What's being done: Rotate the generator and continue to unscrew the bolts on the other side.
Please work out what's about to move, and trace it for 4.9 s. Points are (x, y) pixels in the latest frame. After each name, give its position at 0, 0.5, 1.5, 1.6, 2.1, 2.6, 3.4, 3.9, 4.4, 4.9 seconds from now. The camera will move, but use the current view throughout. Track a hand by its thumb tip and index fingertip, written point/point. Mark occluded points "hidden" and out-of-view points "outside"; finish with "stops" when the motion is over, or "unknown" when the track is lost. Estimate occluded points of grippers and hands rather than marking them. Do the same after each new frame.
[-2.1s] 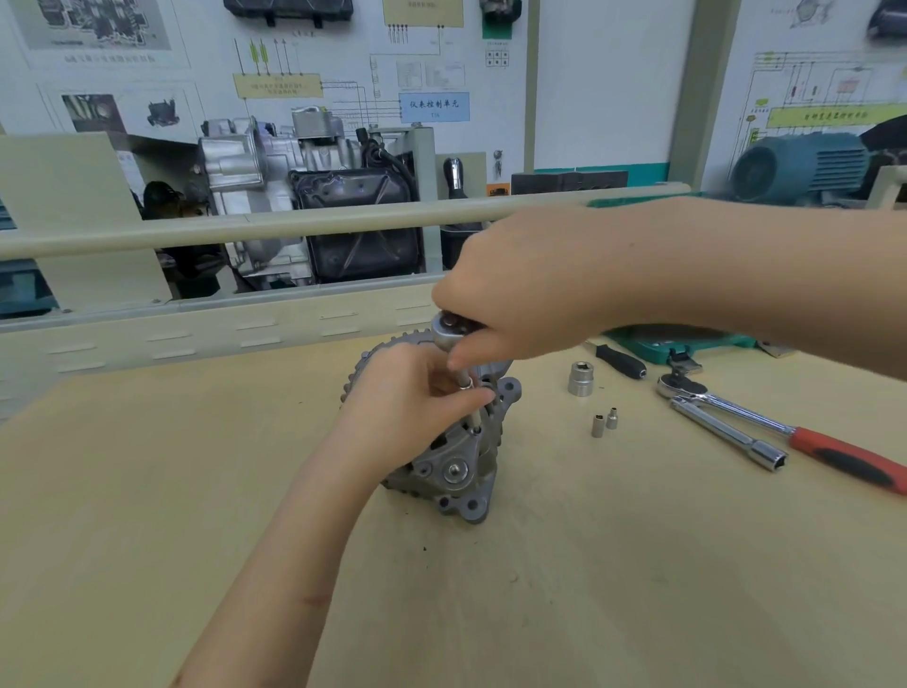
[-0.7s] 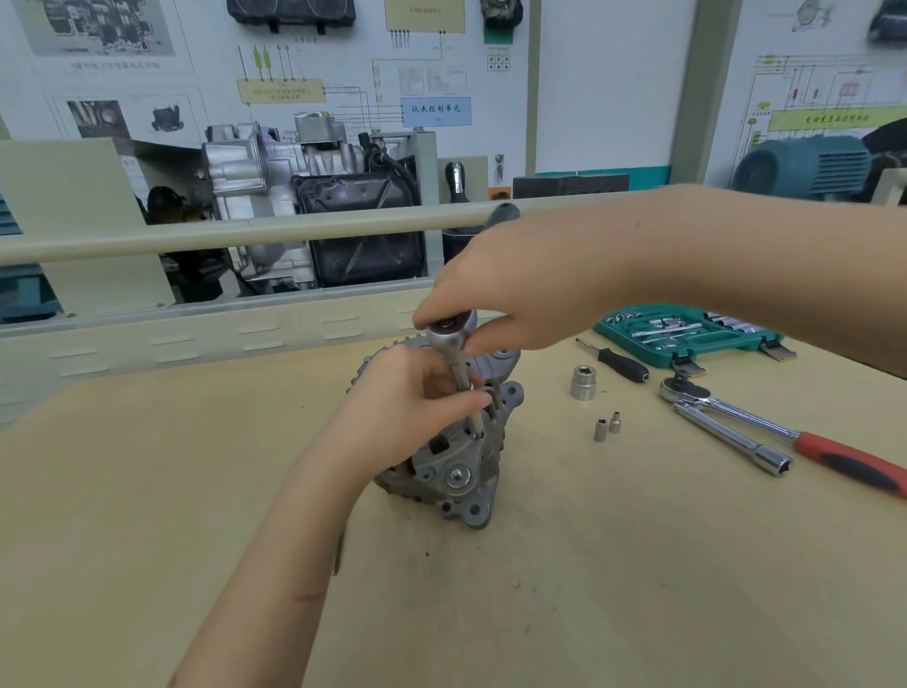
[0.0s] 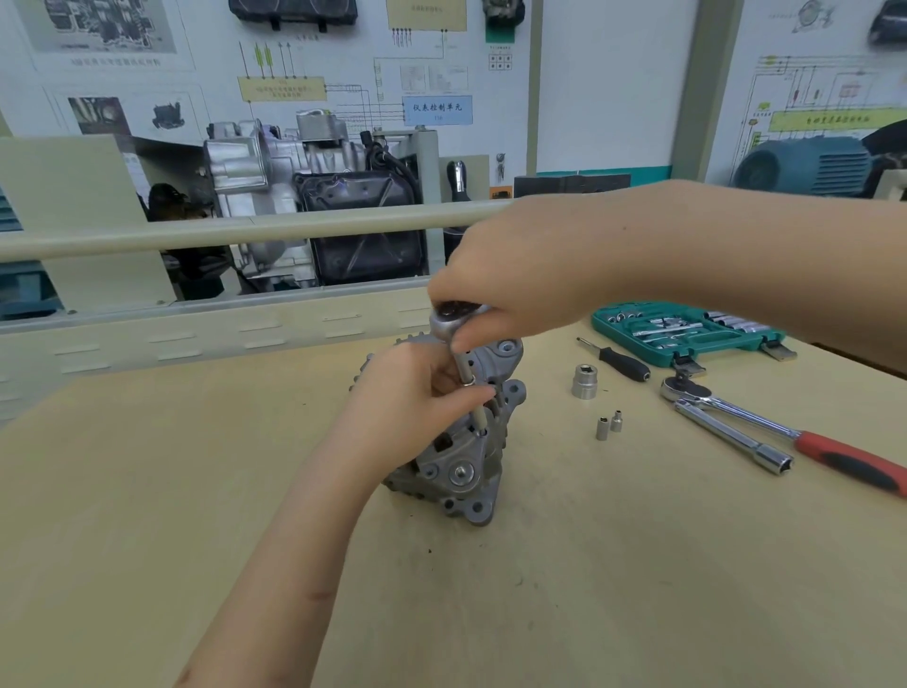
green-handled ratchet wrench with extension: (456, 315) (466, 313) (474, 308) (475, 311) (482, 305) (490, 305) (468, 312) (459, 322) (449, 326) (460, 320)
left hand: (492, 382)/(468, 387) (498, 378)/(481, 389) (492, 390)/(488, 384) (494, 388)/(478, 387) (493, 390)/(488, 381) (503, 393)/(510, 380) (502, 382)/(474, 386) (498, 382)/(483, 389) (489, 384)/(484, 384) (496, 389)/(500, 378)
right hand: (432, 331)/(440, 310) (436, 338)/(468, 311) (464, 319)/(486, 306) (460, 330)/(487, 305) (464, 314)/(467, 288) (470, 329)/(497, 312) (439, 329)/(471, 306) (427, 332)/(460, 305) (428, 326)/(442, 304) (432, 332)/(447, 309)

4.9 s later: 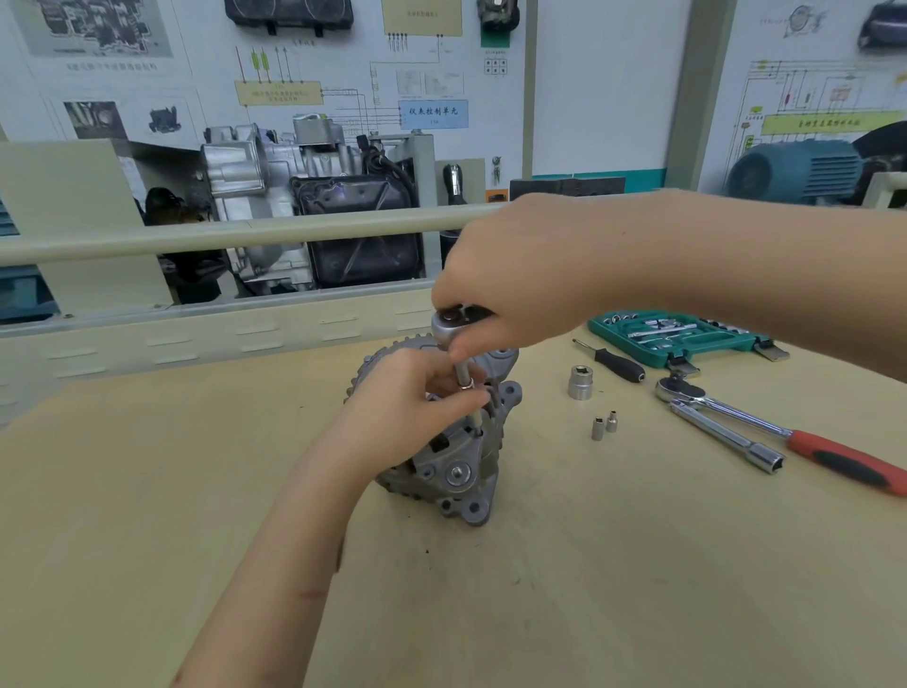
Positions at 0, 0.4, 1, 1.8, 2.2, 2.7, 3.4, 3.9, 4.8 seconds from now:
green-handled ratchet wrench with extension: (456, 322) (477, 318) (468, 313) (456, 314) (455, 317) (469, 316) stops
left hand: (492, 390)/(495, 379) (500, 381)/(474, 382) (495, 380)/(471, 386) (493, 377)/(482, 389) (493, 377)/(478, 386) (500, 381)/(473, 387) (494, 389)/(489, 392) (499, 390)/(485, 400) (495, 381)/(493, 388)
right hand: (428, 334)/(443, 311) (435, 335)/(473, 317) (429, 326)/(465, 315) (430, 323)/(430, 302) (435, 329)/(450, 305) (449, 332)/(473, 312) (447, 328)/(447, 308) (449, 328)/(454, 310) (454, 322)/(460, 305)

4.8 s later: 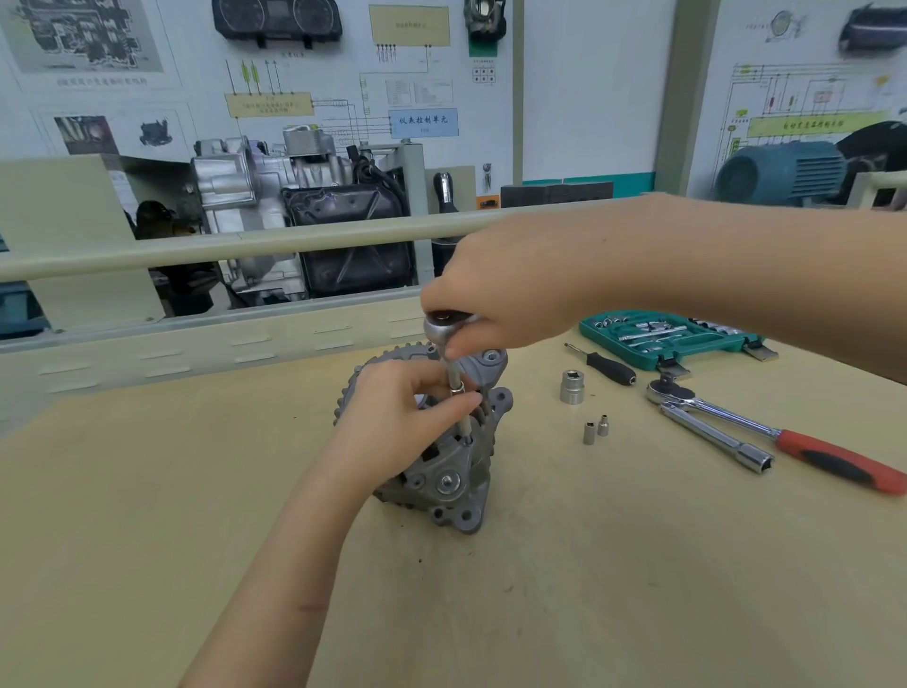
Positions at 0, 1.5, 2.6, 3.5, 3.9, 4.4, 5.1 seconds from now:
left hand: (481, 389)/(480, 397) (478, 394)/(477, 394) (479, 389)/(467, 390) (481, 399)/(468, 392) (482, 396)/(483, 391) (476, 400)/(475, 399) (477, 411)/(479, 406)
right hand: (439, 332)/(445, 315) (426, 338)/(460, 319) (416, 326)/(423, 316) (429, 344)/(470, 309) (446, 330)/(460, 319) (437, 321)/(438, 315) unknown

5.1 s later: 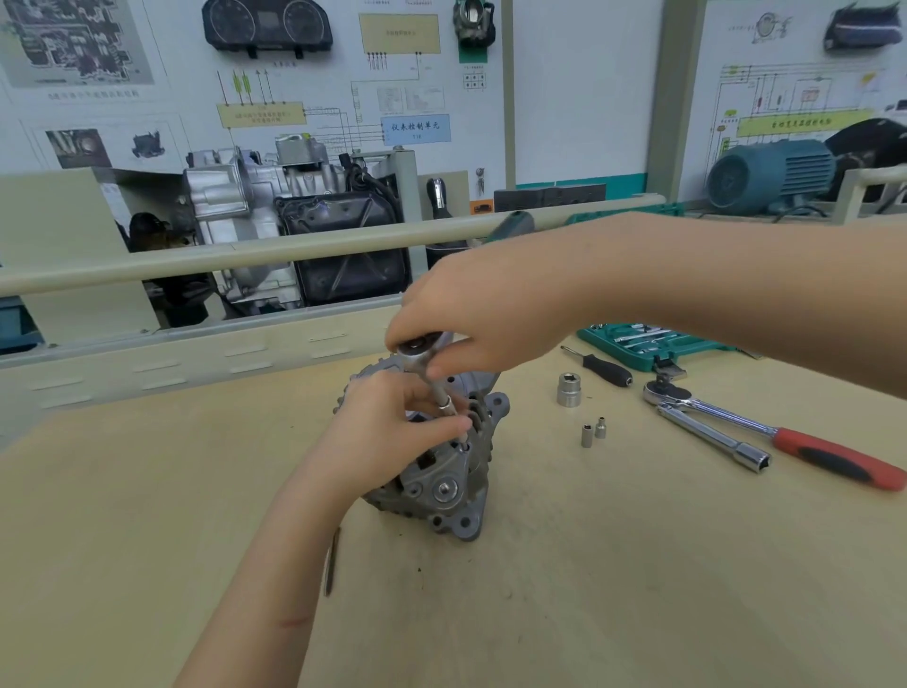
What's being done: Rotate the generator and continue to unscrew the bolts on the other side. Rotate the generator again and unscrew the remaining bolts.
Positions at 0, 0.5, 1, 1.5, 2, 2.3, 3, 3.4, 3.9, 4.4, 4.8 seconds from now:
grey metal generator (alternator): (439, 458) (439, 458) (439, 458) (439, 458) (439, 458) (439, 458) (439, 458) (432, 431) (432, 422) (497, 407) (520, 408)
green-handled ratchet wrench with extension: (430, 335) (423, 342) (424, 321) (533, 217) (571, 444) (580, 440) (579, 451) (591, 452) (528, 391) (585, 412) (598, 421)
long steel bolt: hidden hidden hidden (406, 407) (285, 546) (297, 561) (316, 555) stops
left hand: (473, 417)/(475, 412) (473, 443)/(466, 429) (471, 416)/(464, 414) (402, 366)/(393, 346) (301, 503)/(305, 503) (315, 525)/(313, 521) (312, 416)/(314, 436) (385, 394)/(368, 398) (378, 399)/(370, 395) (446, 364)/(437, 336) (443, 358)/(396, 346)

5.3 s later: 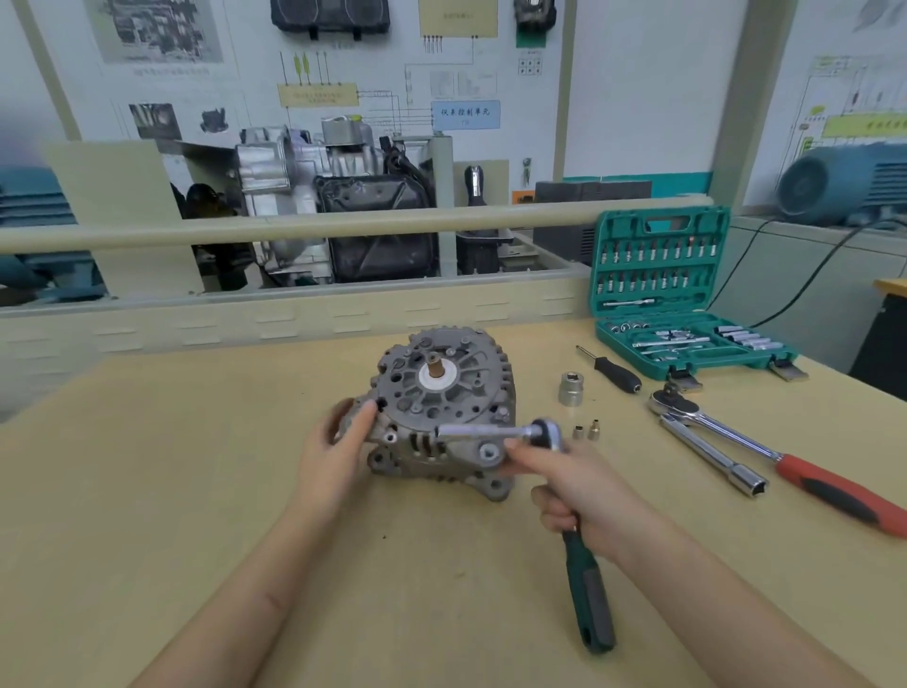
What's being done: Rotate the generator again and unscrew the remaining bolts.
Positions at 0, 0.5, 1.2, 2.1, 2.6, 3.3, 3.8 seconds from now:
grey metal generator (alternator): (439, 404) (434, 406) (425, 413) (432, 407) (430, 410) (431, 423) (433, 425)
green-handled ratchet wrench with extension: (564, 504) (597, 457) (486, 348) (476, 344) (437, 352) (507, 306) (406, 343)
left hand: (376, 403)/(371, 391) (415, 416)/(394, 398) (425, 432)/(370, 392) (494, 442)/(483, 371) (458, 450)/(471, 364) (445, 390)/(457, 377) (454, 411)/(452, 425)
right hand: (501, 445)/(493, 451) (526, 407)/(533, 439) (455, 360)/(498, 356) (442, 362)/(479, 336) (418, 369)/(440, 342) (388, 341)/(407, 340) (349, 363)/(404, 339)

